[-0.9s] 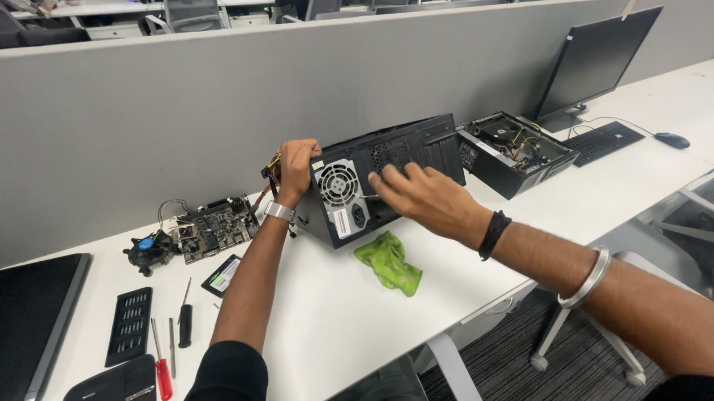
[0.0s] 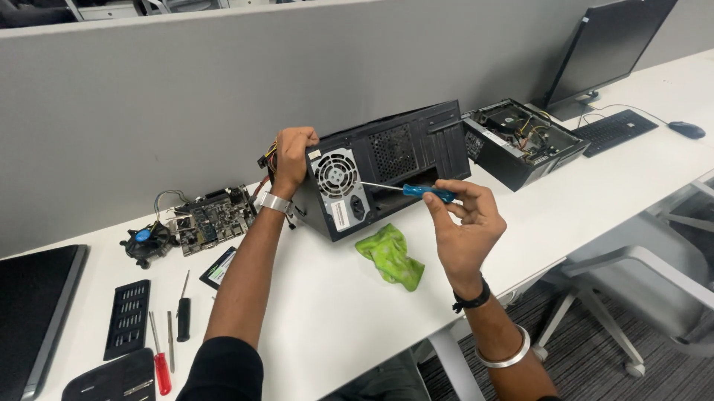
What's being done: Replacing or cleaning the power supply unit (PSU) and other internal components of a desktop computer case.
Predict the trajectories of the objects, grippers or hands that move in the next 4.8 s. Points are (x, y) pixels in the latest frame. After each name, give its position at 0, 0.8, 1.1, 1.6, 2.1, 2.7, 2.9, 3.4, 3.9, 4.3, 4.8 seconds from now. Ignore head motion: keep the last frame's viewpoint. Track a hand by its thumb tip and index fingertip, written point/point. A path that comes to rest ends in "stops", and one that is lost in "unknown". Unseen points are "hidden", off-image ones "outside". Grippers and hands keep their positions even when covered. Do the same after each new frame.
blue-handled screwdriver: (408, 190) (404, 198) (403, 197) (403, 198) (397, 198) (393, 198) (391, 199) (388, 197) stops
right hand: (428, 194)/(445, 182) (419, 203)/(429, 197) (419, 203)/(429, 197) (417, 204)/(433, 194) (404, 204)/(421, 195) (393, 201)/(411, 201) (399, 208)/(409, 195) (394, 204)/(404, 190) (397, 206)/(409, 192) (401, 202)/(407, 193) (394, 206)/(403, 193)

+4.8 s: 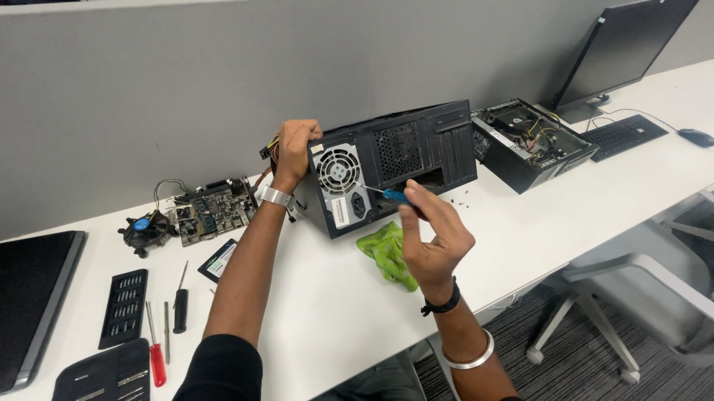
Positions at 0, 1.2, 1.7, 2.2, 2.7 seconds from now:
blue-handled screwdriver: (390, 194) (392, 199) (399, 197) (409, 235) (392, 249)
right hand: (398, 205)/(408, 192) (398, 210)/(406, 200) (413, 205)/(412, 190) (408, 242)/(413, 233) (395, 255)/(394, 244)

